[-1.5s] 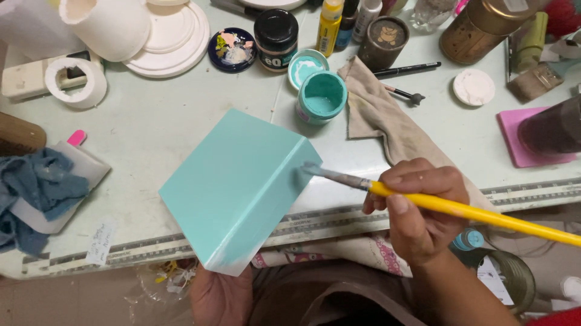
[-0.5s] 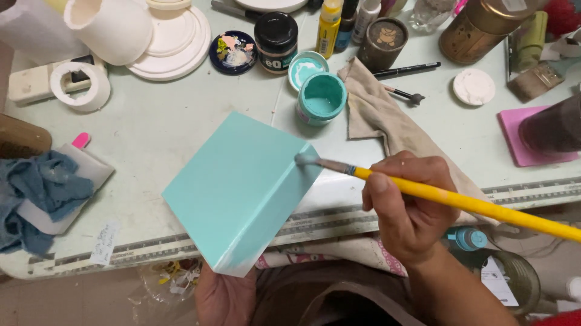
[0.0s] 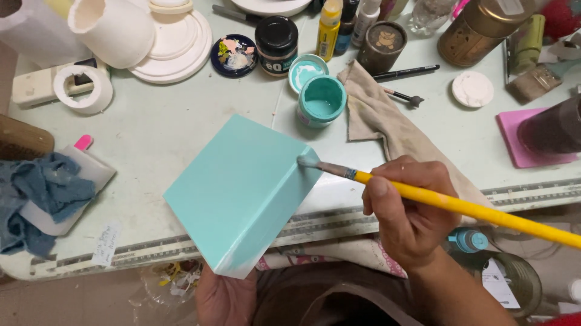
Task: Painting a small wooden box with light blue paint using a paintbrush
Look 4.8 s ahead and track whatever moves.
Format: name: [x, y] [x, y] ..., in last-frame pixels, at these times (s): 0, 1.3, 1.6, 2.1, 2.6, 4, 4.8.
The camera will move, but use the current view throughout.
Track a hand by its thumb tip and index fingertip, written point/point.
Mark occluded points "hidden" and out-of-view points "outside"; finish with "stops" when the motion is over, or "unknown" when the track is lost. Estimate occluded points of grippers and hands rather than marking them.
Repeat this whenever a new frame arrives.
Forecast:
light blue wooden box: [241, 193] [241, 189] [240, 189] [241, 190] [240, 188] [242, 184] [216, 194]
yellow-handled paintbrush: [441, 201] [407, 265] [440, 232] [418, 281] [382, 285] outside [432, 76]
left hand: [210, 251]/[216, 220] [207, 251]/[210, 223] [205, 252]/[209, 224] [207, 252]/[213, 223] [209, 250]/[213, 223] [215, 246]/[229, 223] [187, 251]/[193, 217]
right hand: [383, 174]/[390, 176] [356, 231]/[356, 221] [364, 212]/[362, 212] [331, 270]/[327, 264] [331, 249]/[335, 252] [288, 310]/[282, 297] [339, 87]/[346, 92]

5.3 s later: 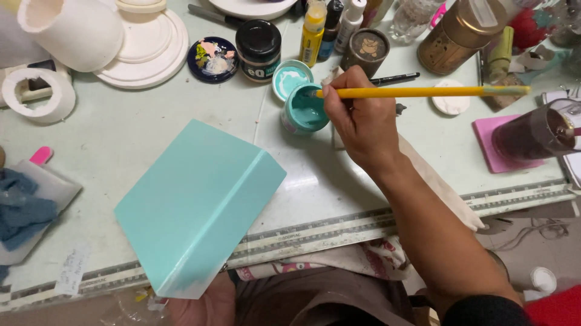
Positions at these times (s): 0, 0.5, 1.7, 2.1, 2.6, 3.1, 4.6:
light blue wooden box: [199, 207] [201, 203] [212, 194] stops
yellow-handled paintbrush: [418, 91] [421, 100] outside outside outside outside outside
left hand: [164, 272]/[168, 250] [170, 269]/[187, 229] [191, 258]/[204, 232] [190, 260]/[204, 233] [185, 262]/[200, 233] stops
right hand: [326, 88]/[334, 98] [334, 93]/[339, 100] outside outside outside/[301, 320] [304, 309]/[306, 296] outside

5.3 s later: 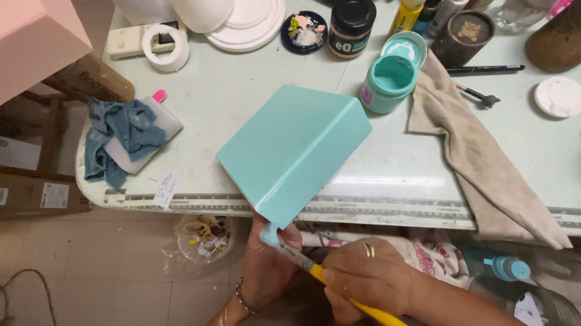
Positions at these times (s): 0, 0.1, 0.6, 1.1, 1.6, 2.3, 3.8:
yellow-handled paintbrush: [363, 306] [389, 290] [398, 266] [448, 227] [445, 265] [462, 263] [459, 265]
left hand: [258, 204]/[274, 197] [257, 204]/[271, 195] [260, 203]/[272, 183] [261, 206]/[273, 184] [261, 206]/[272, 184] [254, 203]/[266, 184] [261, 205]/[275, 187]
right hand: [335, 287]/[331, 272] [345, 272]/[338, 256] [358, 214]/[365, 238] [399, 183]/[405, 174] [380, 256]/[372, 240] [387, 234]/[377, 233] [373, 223]/[367, 213]

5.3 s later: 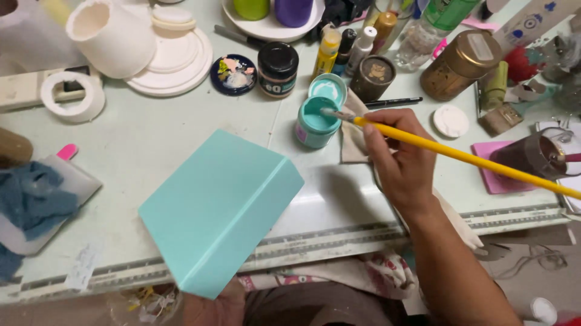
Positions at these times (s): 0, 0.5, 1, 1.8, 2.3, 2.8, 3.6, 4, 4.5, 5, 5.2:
light blue wooden box: [221, 210] hidden hidden [228, 196] stops
yellow-handled paintbrush: [454, 154] [427, 128] [408, 116] [342, 315] [340, 301] [346, 292] [404, 234] outside [419, 229] [383, 303] [419, 240]
right hand: [371, 126]/[372, 118] [338, 110]/[339, 107] [348, 104]/[352, 99] [316, 306]/[309, 284] [310, 293]/[307, 274] [313, 277]/[310, 260] [354, 203]/[360, 195] [288, 308]/outside [367, 192]/[370, 184] [319, 291]/[311, 275] [358, 208]/[358, 202]

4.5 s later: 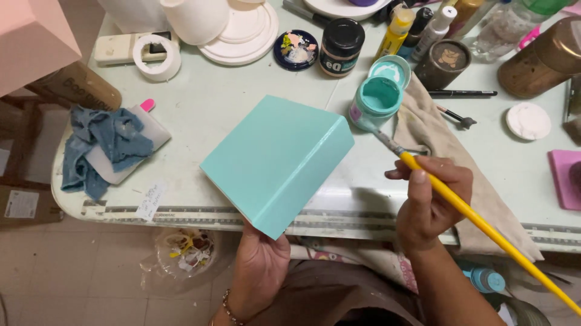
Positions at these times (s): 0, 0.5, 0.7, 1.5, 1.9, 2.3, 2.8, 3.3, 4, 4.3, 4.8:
light blue wooden box: [276, 163] [275, 163] [276, 162] [276, 162] [276, 163] [277, 163] [275, 164] [277, 161] [261, 161] [275, 157] [280, 160]
yellow-handled paintbrush: [474, 217] [421, 282] [471, 230] [406, 276] [439, 236] [436, 252] [371, 308] [367, 281] [455, 282] [426, 280] [459, 253]
left hand: [250, 213]/[264, 191] [246, 212]/[266, 191] [246, 212]/[258, 192] [247, 212]/[259, 195] [245, 213]/[258, 193] [244, 212]/[260, 191] [259, 218]/[274, 193] [248, 211]/[263, 196] [289, 218]/[289, 200] [316, 209]/[313, 194] [316, 199]/[316, 172]
right hand: [422, 172]/[426, 165] [355, 259]/[350, 242] [407, 189]/[409, 183] [352, 252]/[348, 235] [403, 193]/[408, 186] [377, 221]/[377, 208] [338, 275]/[331, 262] [332, 248]/[340, 244] [433, 271]/[442, 258] [389, 257]/[387, 239] [423, 222]/[430, 213]

